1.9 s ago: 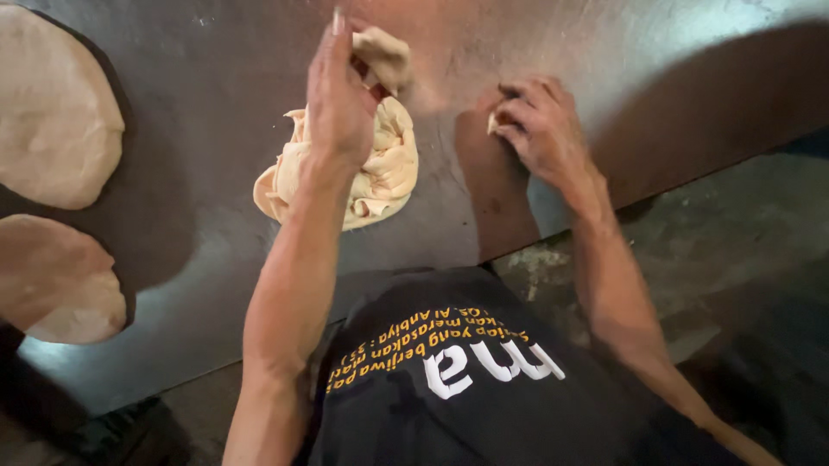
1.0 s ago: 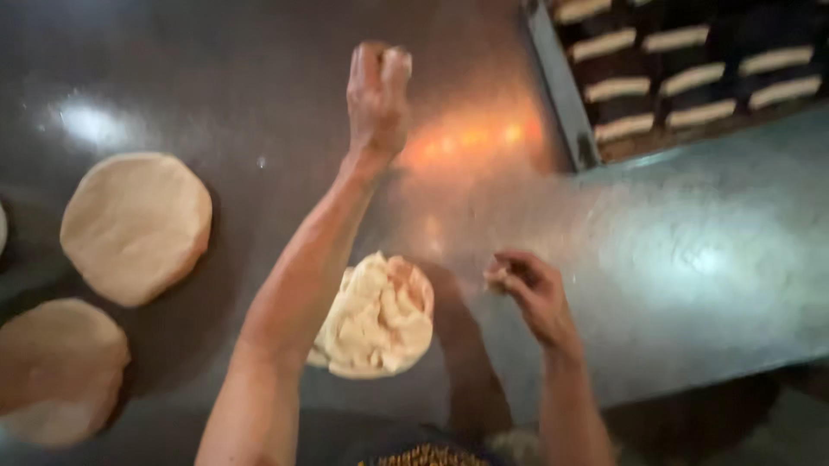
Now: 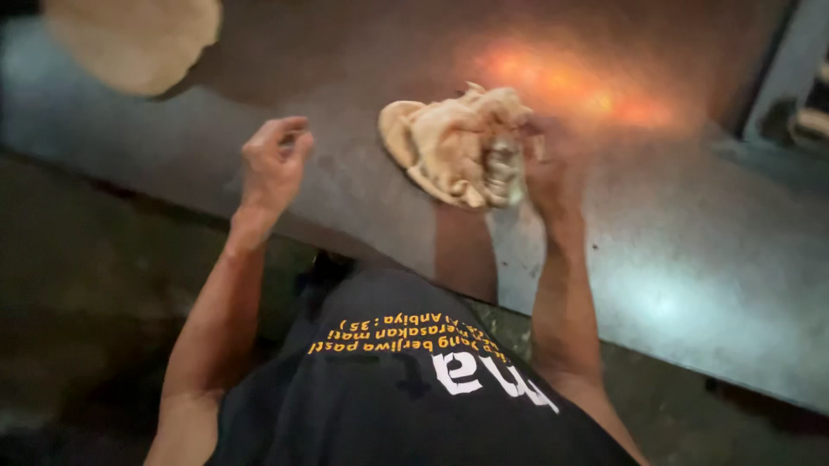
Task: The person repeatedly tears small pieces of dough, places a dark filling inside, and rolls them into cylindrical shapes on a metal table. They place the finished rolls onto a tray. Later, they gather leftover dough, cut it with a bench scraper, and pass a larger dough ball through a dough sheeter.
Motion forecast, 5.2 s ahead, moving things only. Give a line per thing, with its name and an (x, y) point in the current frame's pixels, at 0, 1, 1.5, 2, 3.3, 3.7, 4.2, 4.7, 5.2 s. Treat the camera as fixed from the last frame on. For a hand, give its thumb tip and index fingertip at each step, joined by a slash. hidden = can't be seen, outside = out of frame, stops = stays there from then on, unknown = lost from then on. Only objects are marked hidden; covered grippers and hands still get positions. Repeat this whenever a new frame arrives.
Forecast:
large lump of dough scraps: (460, 146) (501, 157) (501, 157) (483, 162) (27, 38) (27, 38) (176, 62) (157, 86) (123, 97)
smaller flat dough disc: (158, 16) (182, 20) outside hidden hidden hidden hidden hidden hidden
long knife with black handle: hidden hidden hidden hidden hidden hidden (219, 109) (226, 128) (272, 150)
left hand: (312, 134)/(304, 120) (184, 23)/(177, 8) outside (462, 135)/(482, 64) (18, 170)/(7, 153) (4, 171)/outside (211, 47)/(203, 15) (191, 66)/(186, 46) (171, 87)/(166, 60)
right hand: (525, 133)/(523, 123) outside outside (530, 148)/(552, 131) outside outside (210, 155)/(233, 134) (218, 168)/(243, 155) (248, 184)/(266, 168)

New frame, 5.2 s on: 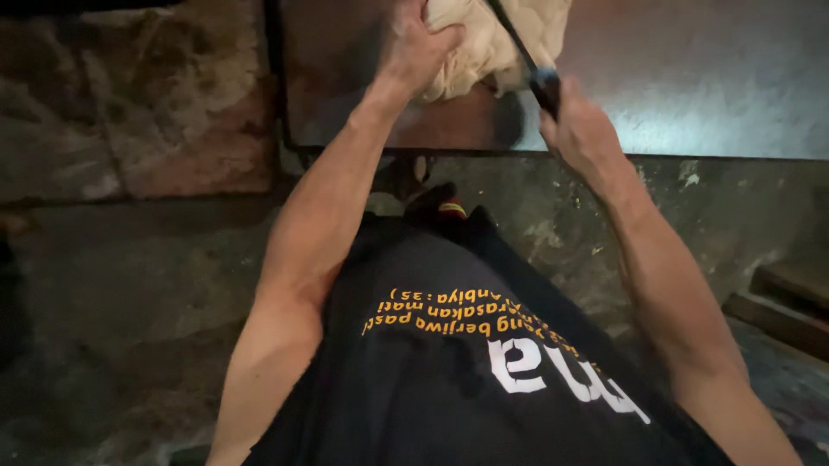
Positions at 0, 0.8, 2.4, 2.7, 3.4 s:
large lump of dough scraps: (482, 47) (784, 65) hidden hidden hidden
long knife with black handle: (539, 75) (569, 116) outside stops
left hand: (465, 27)/outside outside/(620, 465) outside (188, 369)/(166, 270) (382, 148)/(357, 120)
right hand: (545, 115)/(566, 93) (565, 155)/(583, 135) unknown

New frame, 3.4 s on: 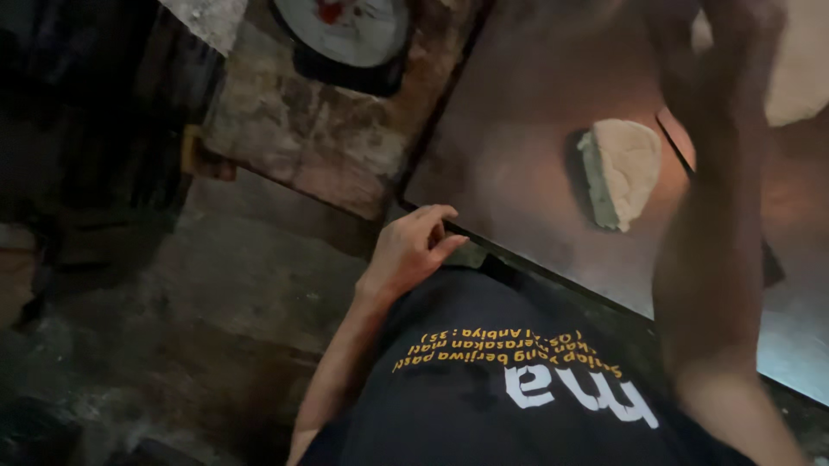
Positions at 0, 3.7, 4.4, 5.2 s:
large lump of dough scraps: hidden hidden (505, 131) (585, 222)
long knife with black handle: (681, 148) (681, 148) (742, 265) outside
left hand: (461, 241)/(453, 215) outside (535, 119)/(499, 99) (635, 223)/(642, 203)

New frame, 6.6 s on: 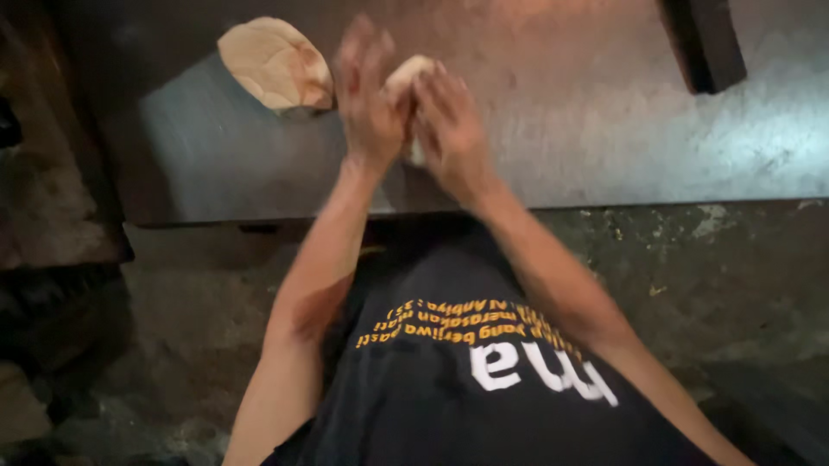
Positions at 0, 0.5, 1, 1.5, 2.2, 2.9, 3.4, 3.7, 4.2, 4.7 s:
large lump of dough scraps: (412, 101) (440, 56) (453, 121) outside (521, 78) (443, 163) (204, 267) (181, 232) (129, 183) (171, 283)
long knife with black handle: (702, 34) (702, 34) (702, 34) (702, 34) (702, 34) outside (81, 11) hidden hidden hidden
left hand: (407, 90)/(388, 52) outside (445, 104)/(445, 54) outside (540, 93)/(540, 24) (469, 158)/(450, 115) (177, 251)/(170, 254) (152, 223)/(148, 225) (116, 199)/(116, 181) (134, 316)/(135, 286)
right hand: (418, 113)/(420, 80) (461, 16)/outside (454, 181)/(491, 111) (451, 9)/outside (689, 41)/outside (476, 57)/outside outside unknown

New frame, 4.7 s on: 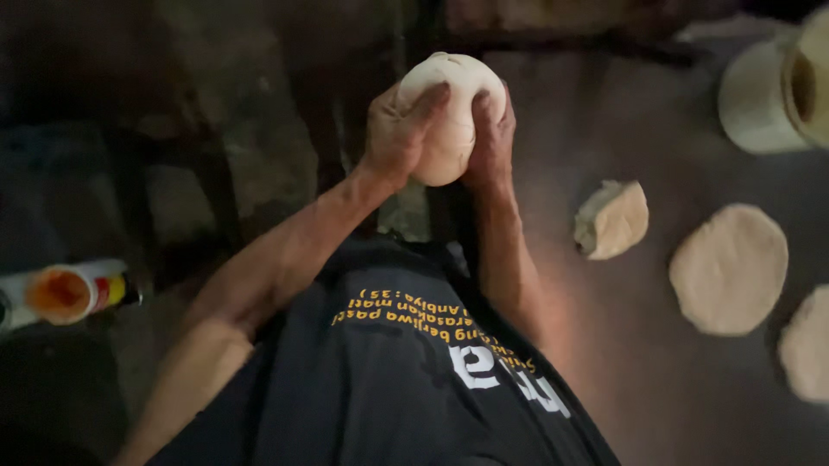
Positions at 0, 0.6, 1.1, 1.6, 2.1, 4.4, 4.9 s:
large lump of dough scraps: (448, 116) outside outside outside outside outside outside
left hand: (438, 92)/(444, 77) outside outside outside outside outside outside
right hand: (478, 92)/(470, 72) outside outside outside outside unknown

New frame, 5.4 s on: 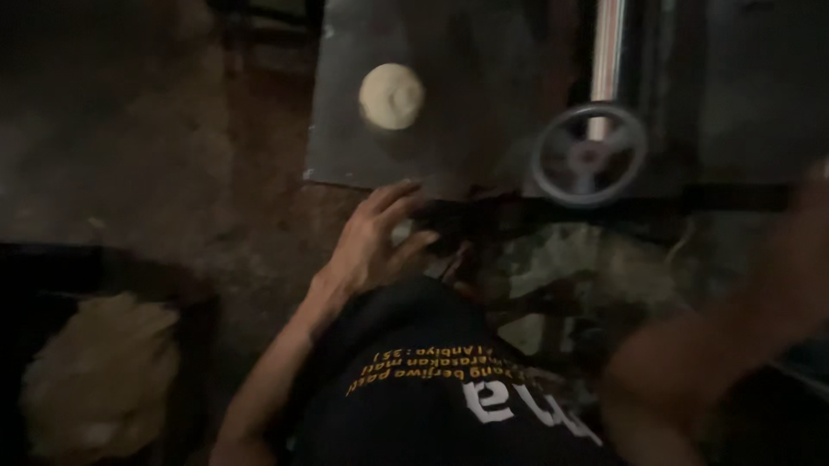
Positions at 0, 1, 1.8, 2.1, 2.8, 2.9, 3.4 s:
large lump of dough scraps: (391, 97) (404, 100) (441, 27) (515, 28) (679, 31) (679, 31) (522, 103)
left hand: (432, 237)/(424, 192) (206, 198)/(202, 175) (173, 50)/(187, 35) (253, 45)/(276, 36) (473, 28)/(481, 44) (517, 43)/(524, 63) (532, 108)/(540, 113)
right hand: (799, 217)/outside (387, 55)/(400, 44) (436, 44)/(474, 16) (705, 113)/(792, 115) (675, 84)/(719, 89) (528, 110)/(560, 116) (213, 210)/(229, 226)

